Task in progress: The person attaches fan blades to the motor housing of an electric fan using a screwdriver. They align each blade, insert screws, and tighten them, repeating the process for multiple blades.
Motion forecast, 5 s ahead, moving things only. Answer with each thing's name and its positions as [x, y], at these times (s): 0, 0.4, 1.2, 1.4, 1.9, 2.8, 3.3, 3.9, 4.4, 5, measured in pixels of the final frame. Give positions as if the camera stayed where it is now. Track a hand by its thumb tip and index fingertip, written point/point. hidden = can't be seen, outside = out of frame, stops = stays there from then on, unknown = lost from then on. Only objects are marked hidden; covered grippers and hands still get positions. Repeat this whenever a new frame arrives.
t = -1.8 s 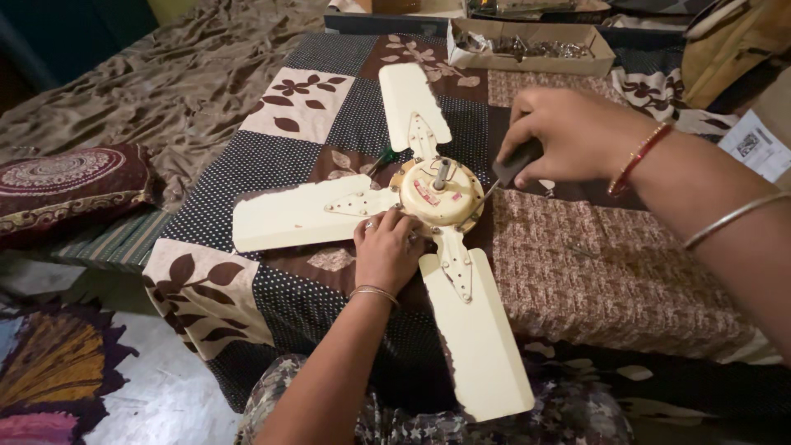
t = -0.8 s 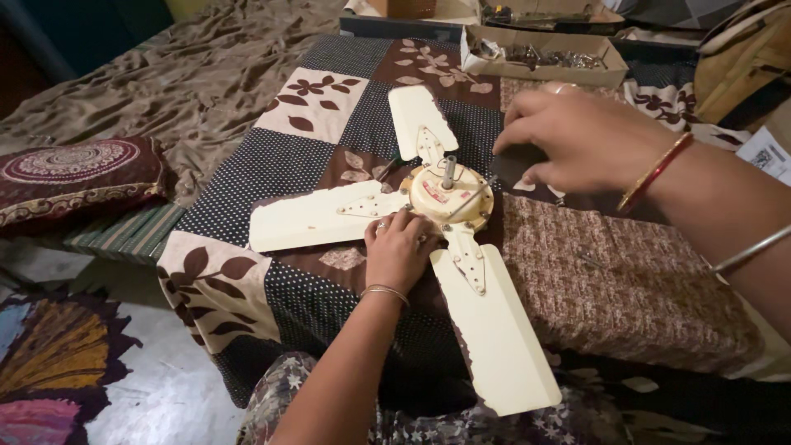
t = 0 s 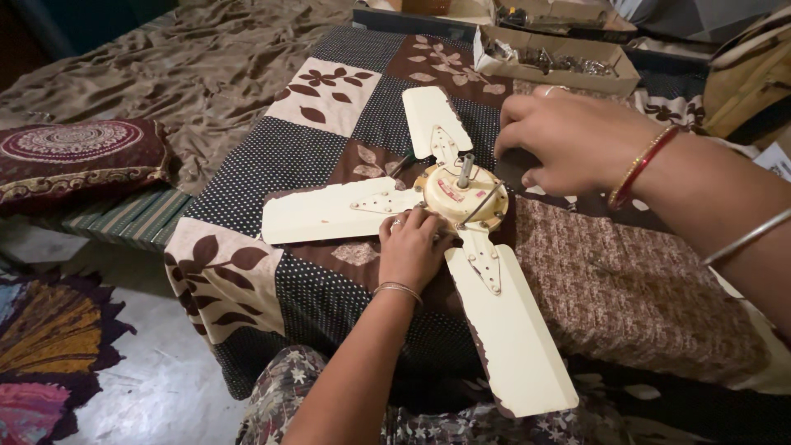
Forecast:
screwdriver with flat dark handle: [514, 167] [504, 166] [483, 179] [474, 190] [477, 176] [476, 169] [471, 167] [512, 165] [482, 172] [480, 167]
right hand: [529, 185]/[500, 152] [506, 181]/[501, 145] [470, 202]/[468, 182] [454, 179]/[452, 169] [466, 160]/[476, 128] [475, 158]/[493, 128] [448, 149]/[464, 102] [524, 184]/[515, 155] [453, 164]/[512, 135] [483, 126]/[475, 120]

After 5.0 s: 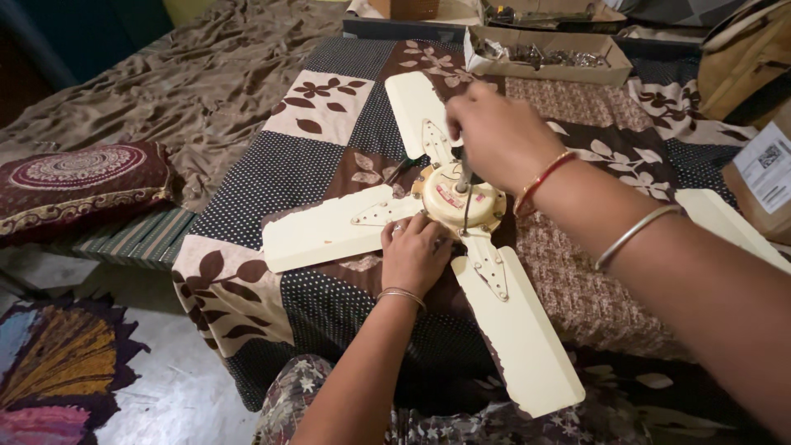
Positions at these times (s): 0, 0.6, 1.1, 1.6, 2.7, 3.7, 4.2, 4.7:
screwdriver with flat dark handle: [471, 171] [479, 168] [478, 192] [477, 168] [493, 167] [473, 180] [484, 184] [485, 189]
left hand: [448, 242]/[442, 236] [447, 242]/[442, 237] [448, 241]/[441, 236] [447, 243]/[440, 236] [445, 251]/[458, 231] [448, 256]/[458, 237] stops
right hand: [471, 130]/[463, 125] [485, 152]/[482, 126] [474, 144]/[502, 101] [465, 146]/[463, 111] [528, 151]/[496, 124] [481, 153]/[451, 122] [479, 175]/[487, 146] [479, 133]/[508, 102]

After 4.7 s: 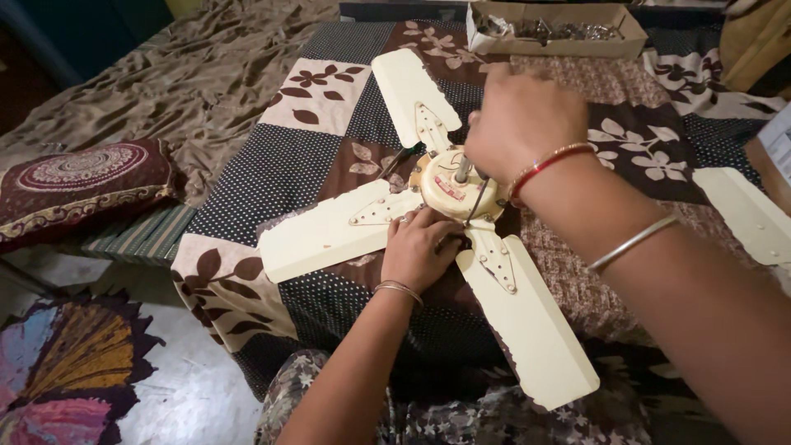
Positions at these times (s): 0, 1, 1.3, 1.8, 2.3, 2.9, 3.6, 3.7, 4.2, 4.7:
screwdriver with flat dark handle: [487, 179] [535, 144] [535, 145] [534, 143] [530, 144] [528, 151] [533, 153] [528, 156] [535, 174] [519, 171]
right hand: [479, 120]/[510, 85] [560, 119]/[542, 83] [559, 122]/[538, 84] [555, 122]/[531, 86] [554, 124]/[530, 93] [532, 167]/[529, 123] [552, 166]/[523, 128] [548, 171]/[526, 132] [527, 162]/[574, 140] [517, 185]/[519, 163]

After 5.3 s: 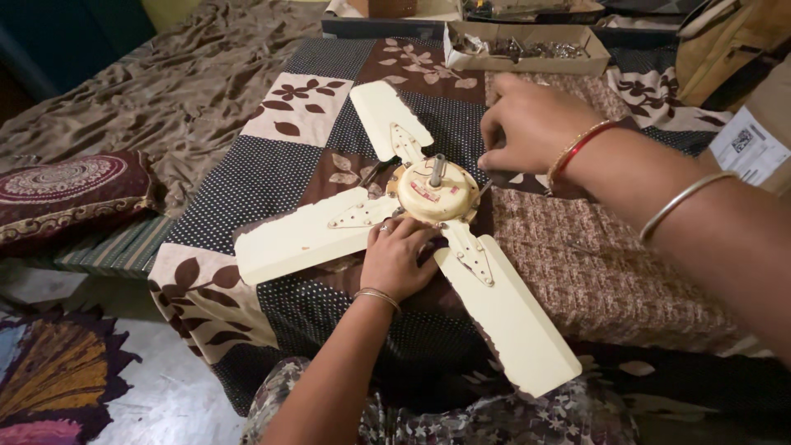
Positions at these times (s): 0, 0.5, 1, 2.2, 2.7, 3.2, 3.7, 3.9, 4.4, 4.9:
screwdriver with flat dark handle: [497, 174] [492, 168] [497, 163] [467, 175] [461, 180] [455, 190] [448, 187] [455, 180] [478, 185] [492, 184]
right hand: [486, 169]/[501, 149] [497, 181]/[483, 148] [505, 182]/[501, 141] [480, 156]/[452, 157] [478, 172]/[451, 170] [477, 183]/[434, 181] [454, 189]/[449, 172] [460, 177]/[462, 159] [501, 189]/[480, 167] [507, 192]/[502, 172]

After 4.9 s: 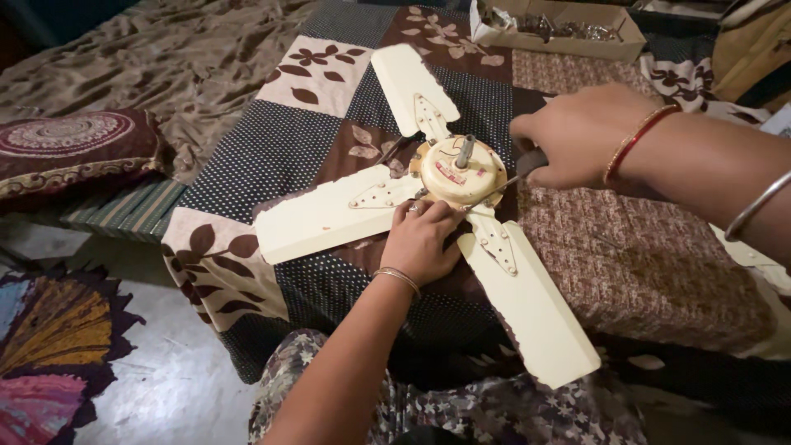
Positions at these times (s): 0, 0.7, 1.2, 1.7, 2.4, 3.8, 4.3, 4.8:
screwdriver with flat dark handle: [529, 164] [501, 152] [499, 160] [486, 144] [500, 156] [548, 147] [547, 146] [535, 153]
right hand: [544, 174]/[540, 154] [536, 134]/[492, 132] [519, 149]/[484, 143] [496, 152]/[483, 120] [512, 164]/[502, 157] [559, 168]/[532, 152] [561, 160]/[533, 156] [546, 167]/[522, 160]

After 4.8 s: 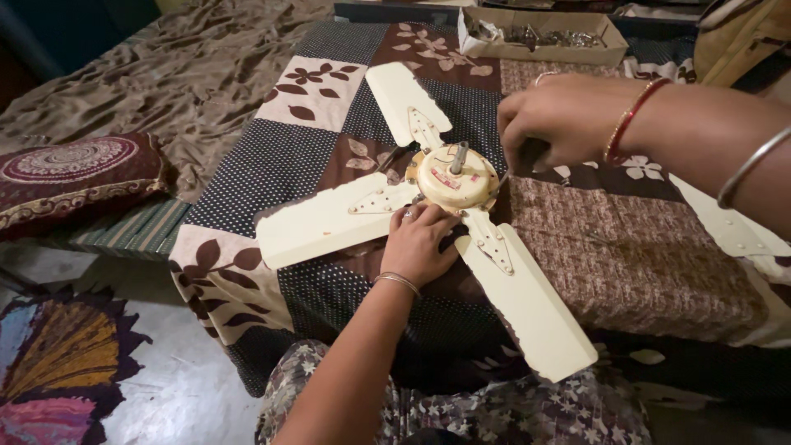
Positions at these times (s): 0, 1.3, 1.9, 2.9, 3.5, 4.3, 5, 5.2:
screwdriver with flat dark handle: [525, 157] [544, 218] [555, 221] [548, 219] [553, 217] [563, 223] stops
loose cream fan blade: [730, 224] [730, 224] [730, 224] [730, 224] [730, 224] [746, 207] [734, 144] [658, 152]
left hand: [461, 247]/[458, 219] [447, 241]/[457, 214] [537, 243]/[528, 232] [459, 244]/[447, 234] [539, 253]/[552, 218] [570, 246]/[563, 209] [573, 250]/[567, 207] [578, 248]/[577, 194]
right hand: [537, 170]/[514, 165] [541, 234]/[554, 201] [548, 232]/[569, 203] [544, 229]/[554, 210] [554, 223]/[567, 204] [692, 232]/[760, 225] [717, 181]/[757, 167] [662, 193]/[676, 152]

